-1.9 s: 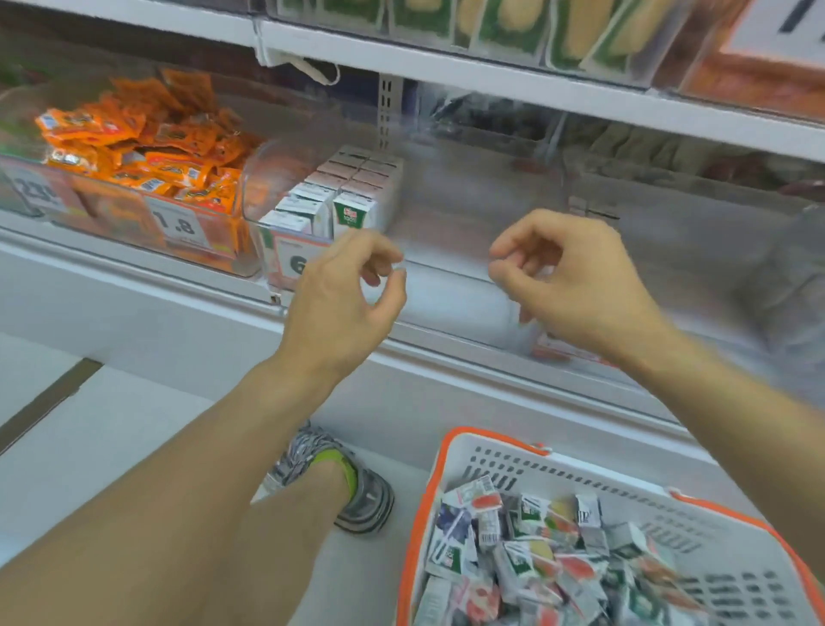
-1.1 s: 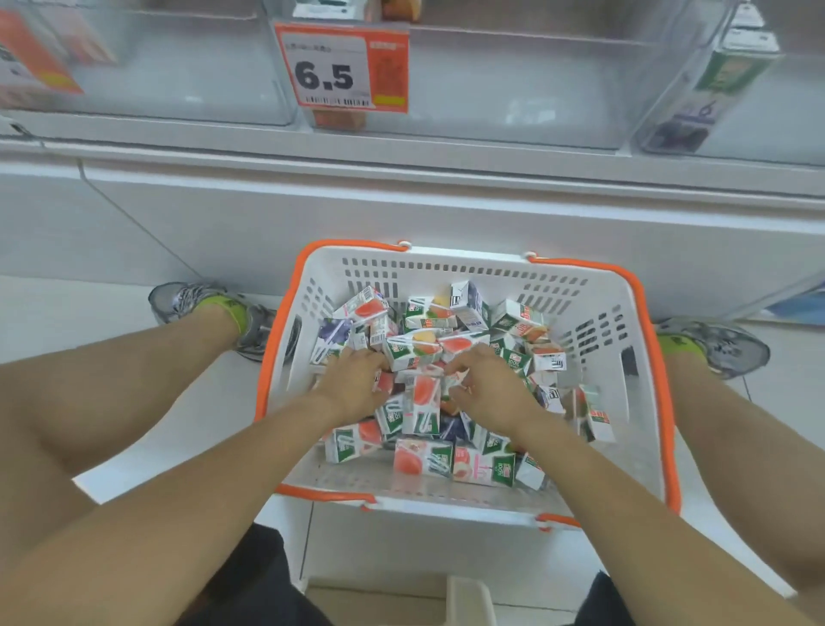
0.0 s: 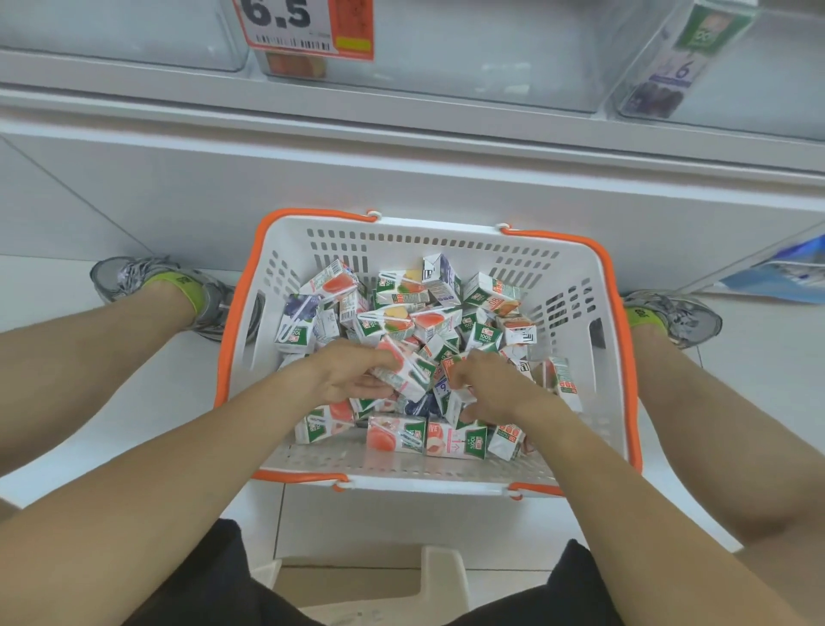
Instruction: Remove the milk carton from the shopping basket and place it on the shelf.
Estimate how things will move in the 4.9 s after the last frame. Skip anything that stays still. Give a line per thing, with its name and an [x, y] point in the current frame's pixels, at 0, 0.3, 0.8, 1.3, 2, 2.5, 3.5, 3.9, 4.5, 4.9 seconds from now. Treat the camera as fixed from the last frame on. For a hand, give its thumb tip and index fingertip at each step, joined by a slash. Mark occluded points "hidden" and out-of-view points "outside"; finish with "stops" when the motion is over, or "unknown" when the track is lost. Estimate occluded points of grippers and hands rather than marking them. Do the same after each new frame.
pink peach juice carton: [406, 369] [406, 332] [407, 218] outside outside outside outside outside outside outside
orange and white juice carton: [454, 398] [460, 359] [492, 218] outside outside outside stops
left hand: [405, 369]/[395, 361] [402, 323]/[407, 323] [390, 209]/[434, 243] outside outside outside outside outside outside [277, 234]/[268, 226]
right hand: [461, 414]/[454, 383] [463, 362]/[473, 343] [538, 206]/[516, 228] outside outside outside outside outside outside [327, 182]/[310, 168]

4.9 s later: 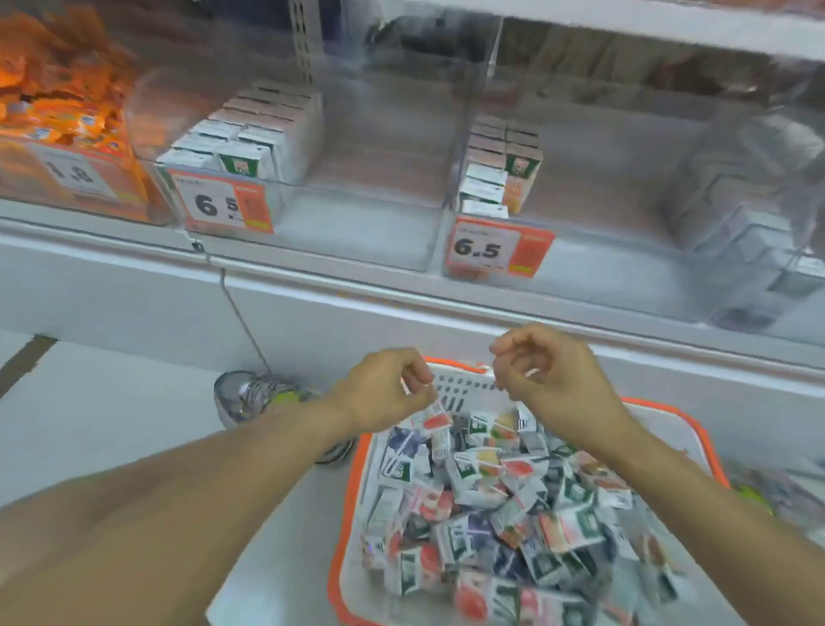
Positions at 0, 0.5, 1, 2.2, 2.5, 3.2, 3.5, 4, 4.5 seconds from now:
orange and white juice carton: [477, 465] [477, 465] [482, 469] [548, 333] [560, 335] [567, 337] [573, 345] [592, 346] [692, 201]
orange and white juice carton: [569, 527] [572, 532] [562, 529] [702, 360] [711, 320] [604, 345] [597, 353] [612, 355] [723, 205]
left hand: [434, 391]/[426, 382] [471, 513]/[460, 461] [481, 492]/[461, 460] [589, 328]/[580, 321] [589, 277]/[600, 307] [592, 367]/[583, 331] [601, 382]/[583, 355] [604, 355]/[569, 324] [520, 224]/[502, 116]
right hand: [498, 363]/[493, 356] [583, 555]/[567, 515] [579, 550]/[568, 500] [695, 377]/[694, 327] [705, 315]/[696, 297] [603, 307]/[590, 306] [606, 344]/[569, 332] [599, 349]/[578, 330] [709, 224]/[705, 191]

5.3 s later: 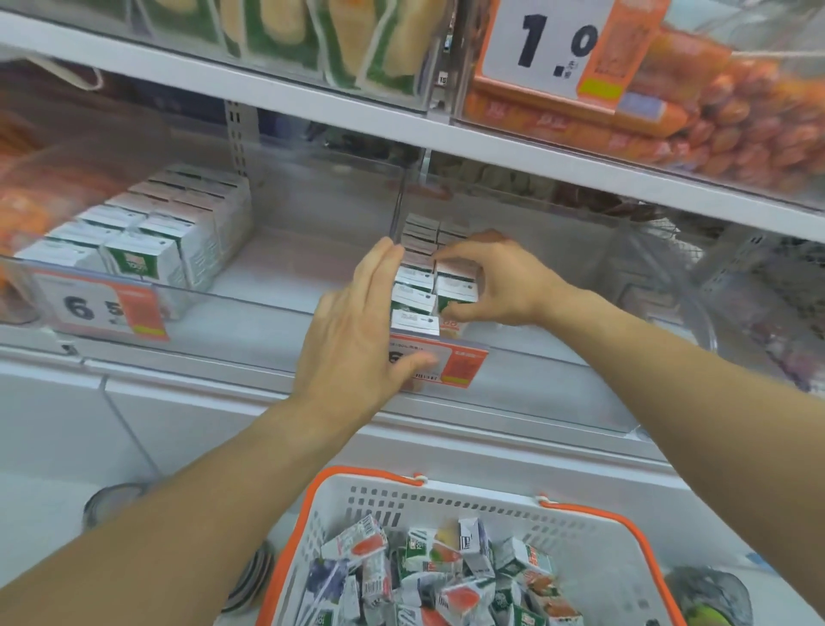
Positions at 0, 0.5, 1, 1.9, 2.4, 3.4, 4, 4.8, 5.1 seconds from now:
orange and white juice carton: hidden hidden outside outside outside [514, 411] [513, 481] [512, 381] [541, 251]
orange and white juice carton: hidden hidden hidden outside outside [535, 398] [512, 493] [510, 392] [546, 272]
left hand: [435, 365]/[398, 249] [435, 365]/[397, 251] [515, 404]/[518, 396] outside outside/[488, 625] [489, 389]/[513, 382] [521, 468]/[505, 417] [491, 322]/[463, 290] [427, 362]/[401, 255]
right hand: [445, 312]/[434, 261] [455, 321]/[452, 276] [567, 461]/[566, 462] outside outside [578, 400]/[542, 439] [554, 502]/[502, 400] [533, 414]/[518, 327] [542, 291]/[582, 211]

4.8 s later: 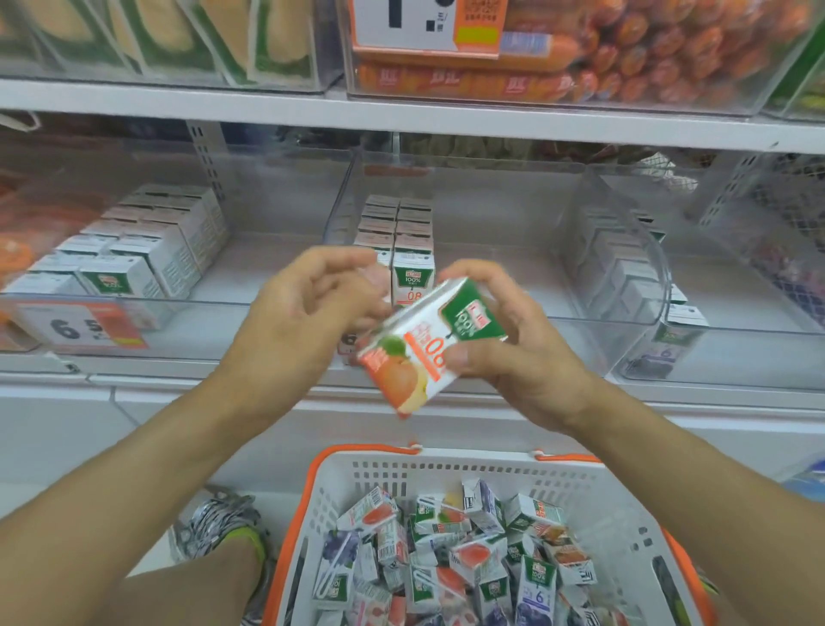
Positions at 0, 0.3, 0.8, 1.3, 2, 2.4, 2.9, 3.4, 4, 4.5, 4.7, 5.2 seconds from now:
orange and white juice carton: [419, 336] [437, 208] [426, 225] [418, 235] [420, 278] [411, 279] stops
orange and white juice carton: [434, 348] [457, 228] [424, 264] [417, 270] [415, 303] stops
purple grape juice carton: [481, 505] [481, 505] [481, 505] [481, 505] [481, 505] [481, 505] [481, 505] [481, 505] [485, 517] [511, 510] [502, 465] [515, 419]
orange and white juice carton: hidden hidden hidden hidden hidden hidden [592, 605] [573, 562] [567, 549] [590, 508] [621, 469] [616, 470]
left hand: [385, 283]/[380, 258] [373, 333]/[334, 235] [375, 321]/[335, 232] [377, 320]/[339, 234] [374, 319]/[336, 236] [376, 320]/[337, 235] [493, 421]/[490, 414] [490, 527]/[463, 509] [485, 520]/[463, 514] [547, 555]/[536, 516] [564, 469]/[559, 474] [588, 466]/[571, 433]
right hand: [448, 365]/[441, 286] [453, 248]/[483, 162] [431, 279]/[400, 217] [420, 289]/[392, 229] [419, 302]/[424, 280] [422, 306]/[423, 281] [528, 402]/[531, 404] [565, 584]/[555, 555] [566, 564]/[576, 544] [615, 506]/[621, 488] [609, 502]/[628, 455] [614, 448]/[593, 398]

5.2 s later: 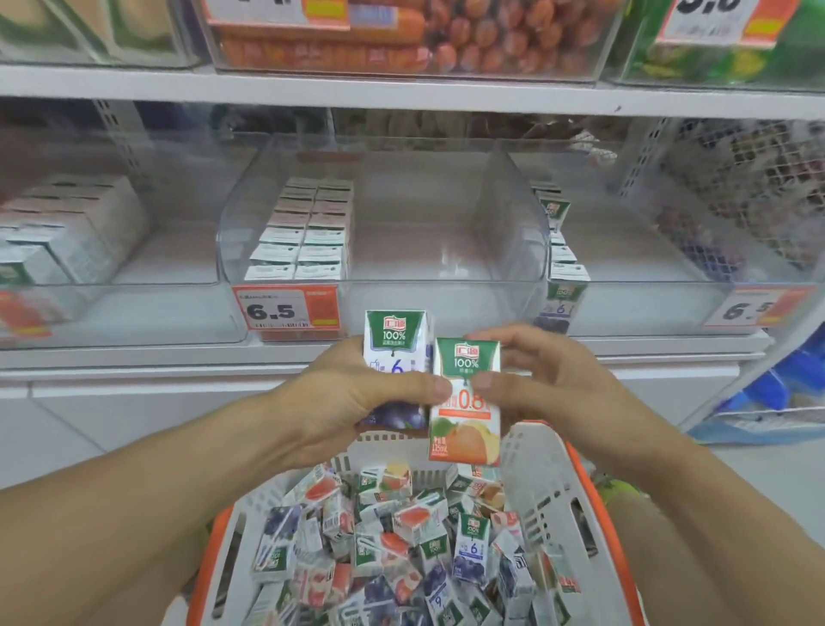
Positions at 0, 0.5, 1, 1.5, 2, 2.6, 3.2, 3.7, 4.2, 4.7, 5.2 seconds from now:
purple grape juice carton: [394, 369] [313, 302] [313, 328] [363, 326] [642, 183] [563, 219] stops
orange and white juice carton: [465, 401] [385, 187] [367, 205] stops
purple grape juice carton: [362, 613] [362, 613] [362, 613] [362, 613] [362, 613] [362, 613] [362, 613] [362, 613] [366, 613] [364, 606] [356, 400]
purple grape juice carton: [470, 547] [470, 547] [470, 547] [470, 547] [470, 547] [470, 547] [470, 547] [470, 547] [467, 546] [472, 547] [423, 421]
left hand: [446, 402]/[447, 378] [327, 300]/[332, 299] [322, 329]/[330, 315] [387, 339]/[388, 323] [493, 293]/[467, 242] [472, 301]/[469, 275] [494, 363]/[501, 356] [356, 598]/[348, 585] outside/[355, 595] [370, 601]/[362, 565] [371, 363]/[375, 388]
right hand: [470, 384]/[465, 346] [402, 203]/[416, 163] [374, 212]/[376, 181] [375, 293]/[379, 277] [642, 215]/[665, 178] [558, 230]/[570, 209] [585, 307]/[588, 305] [493, 566]/[487, 541] [469, 552]/[473, 508] [472, 558]/[460, 516] [418, 436]/[395, 364]

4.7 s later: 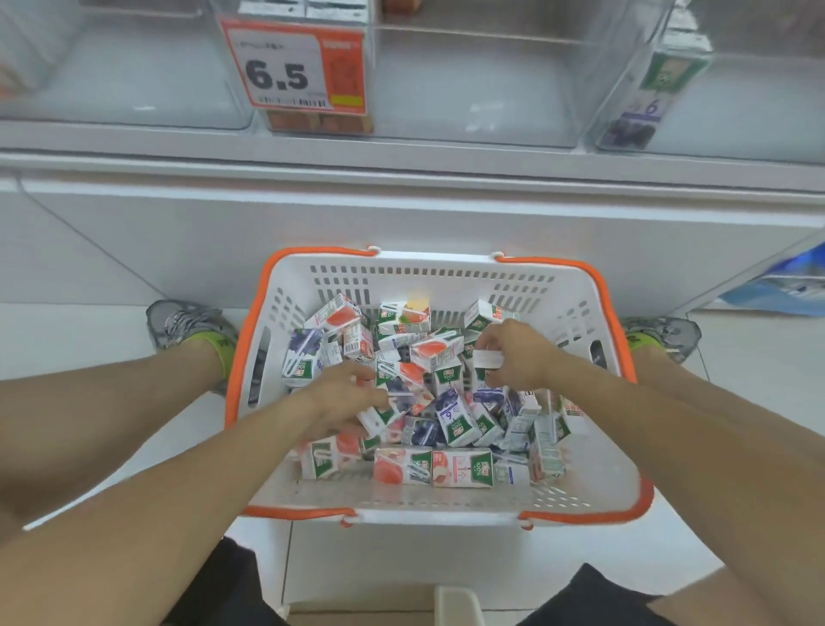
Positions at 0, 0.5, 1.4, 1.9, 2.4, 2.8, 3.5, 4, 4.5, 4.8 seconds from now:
purple grape juice carton: [384, 410] [386, 175] [403, 101] [450, 125] [486, 130] [531, 202] outside outside outside outside
purple grape juice carton: [487, 374] [469, 220] [484, 215] [499, 150] [497, 167] [533, 228] outside [715, 14] [697, 28] [705, 21]
left hand: [390, 406]/[382, 380] [410, 140]/[410, 186] [443, 99]/[372, 113] [471, 63]/[495, 145] [528, 165]/[524, 165] [570, 229]/[562, 208] [694, 76]/outside [690, 64]/outside [710, 54]/outside [699, 61]/outside
right hand: [486, 383]/[478, 349] [460, 238]/[439, 147] [484, 200]/[485, 156] [530, 117]/[524, 114] [543, 123]/[515, 126] [557, 221]/[510, 192] outside [702, 30]/outside [679, 44]/outside [688, 47]/outside

